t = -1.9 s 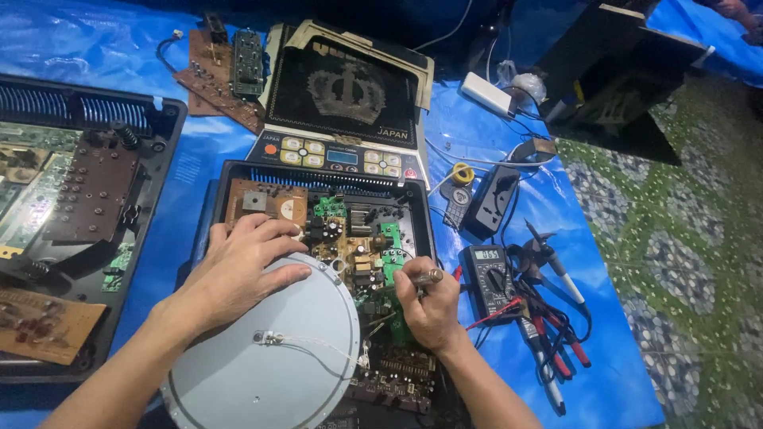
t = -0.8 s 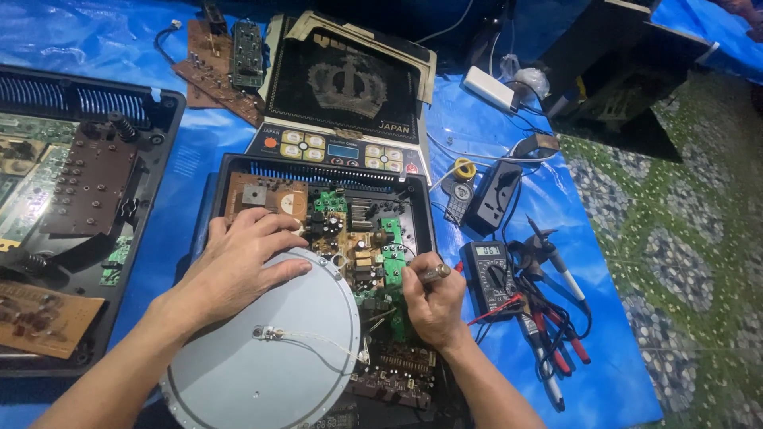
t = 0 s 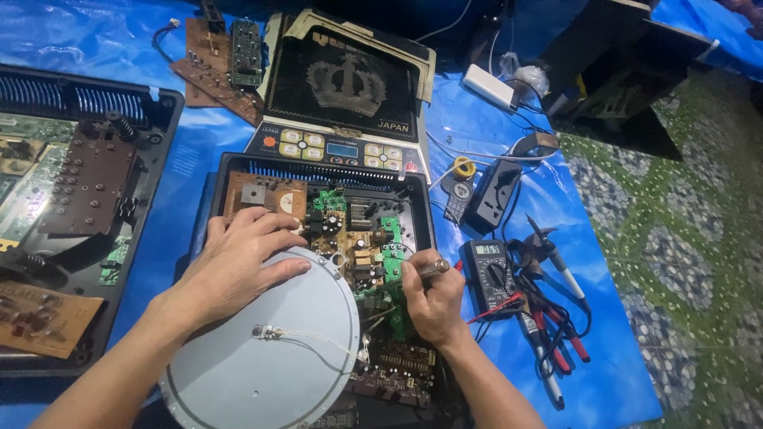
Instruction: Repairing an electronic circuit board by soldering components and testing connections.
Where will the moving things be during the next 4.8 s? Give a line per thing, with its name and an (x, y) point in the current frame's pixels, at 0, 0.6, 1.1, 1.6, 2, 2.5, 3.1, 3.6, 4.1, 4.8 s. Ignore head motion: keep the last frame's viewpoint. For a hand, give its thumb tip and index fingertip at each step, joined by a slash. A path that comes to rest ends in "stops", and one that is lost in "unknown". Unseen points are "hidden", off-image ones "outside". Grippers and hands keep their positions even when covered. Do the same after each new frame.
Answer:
metal-handled screwdriver: (426, 271) (423, 270) (418, 276) (414, 281) (410, 285) (430, 272) (430, 267) (433, 265) (432, 266) (419, 273)
right hand: (406, 262)/(405, 275) (406, 262)/(403, 274) (397, 269)/(398, 281) (388, 270)/(389, 282) (382, 274)/(385, 284) (412, 265)/(412, 280) (412, 258)/(412, 276) (419, 256)/(415, 275) (417, 255)/(412, 272) (398, 266)/(399, 278)

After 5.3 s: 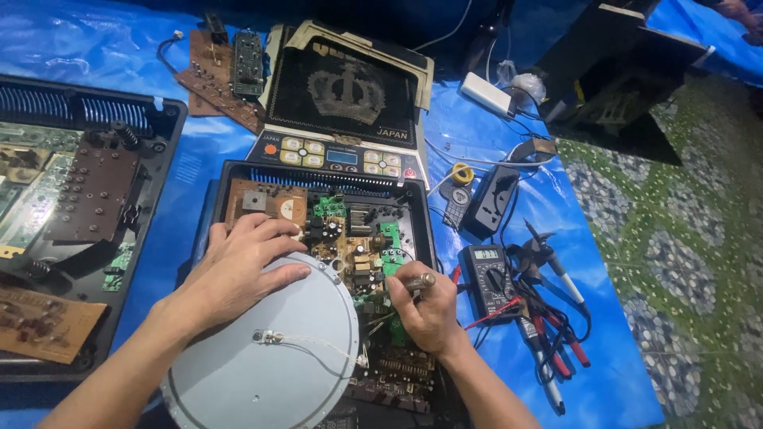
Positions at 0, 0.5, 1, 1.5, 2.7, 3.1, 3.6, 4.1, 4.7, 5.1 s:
metal-handled screwdriver: (414, 284) (411, 288) (409, 291) (409, 292) (407, 297) (408, 297) (402, 301) (417, 293) (413, 287) (417, 283)
right hand: (389, 276)/(391, 290) (386, 279)/(389, 290) (385, 285)/(389, 295) (385, 286)/(388, 295) (382, 291)/(385, 297) (382, 291)/(385, 298) (376, 298)/(378, 300) (392, 281)/(395, 295) (390, 278)/(392, 291) (395, 274)/(397, 289)

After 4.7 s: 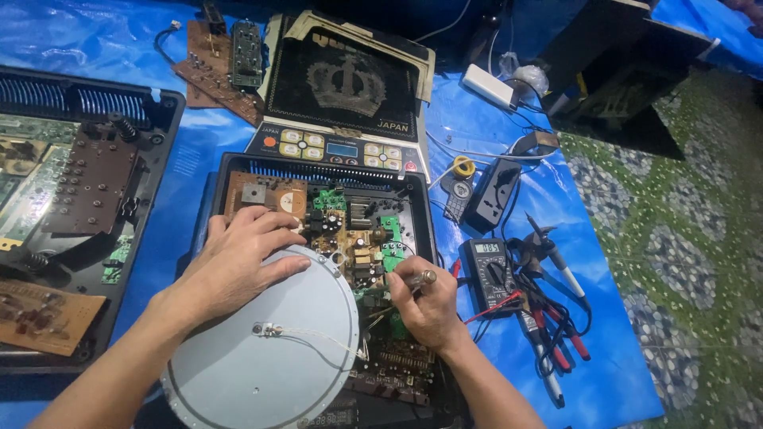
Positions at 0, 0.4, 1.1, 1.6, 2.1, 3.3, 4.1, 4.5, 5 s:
left hand: (306, 260)/(299, 246) (308, 260)/(299, 246) (305, 260)/(298, 247) (306, 261)/(299, 247) (308, 259)/(298, 246) (310, 281)/(313, 256) (316, 268)/(311, 257) stops

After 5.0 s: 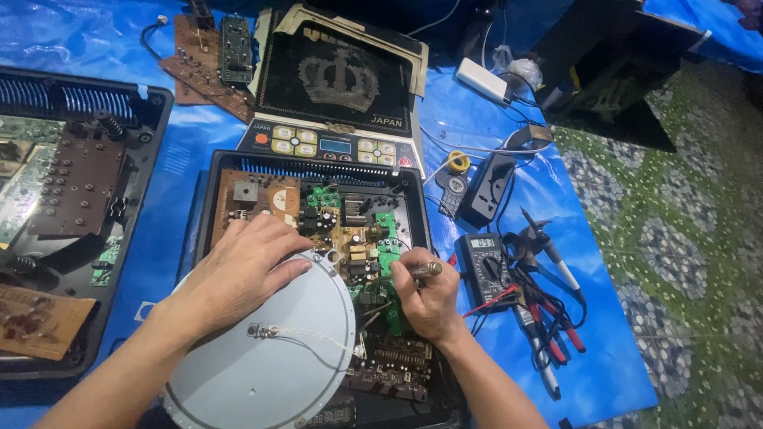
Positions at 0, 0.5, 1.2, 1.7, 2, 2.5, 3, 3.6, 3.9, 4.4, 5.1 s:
metal-handled screwdriver: (418, 272) (417, 274) (409, 278) (413, 281) (424, 270) (426, 261) (428, 259) (425, 258) (432, 269) (412, 276) (405, 281)
right hand: (396, 261)/(397, 273) (391, 265)/(393, 277) (380, 268)/(383, 280) (388, 267)/(390, 281) (405, 260)/(404, 277) (411, 250)/(407, 273) (414, 247)/(408, 267) (409, 248)/(406, 267) (412, 257)/(408, 272) (388, 267)/(390, 279) (378, 269)/(382, 278)

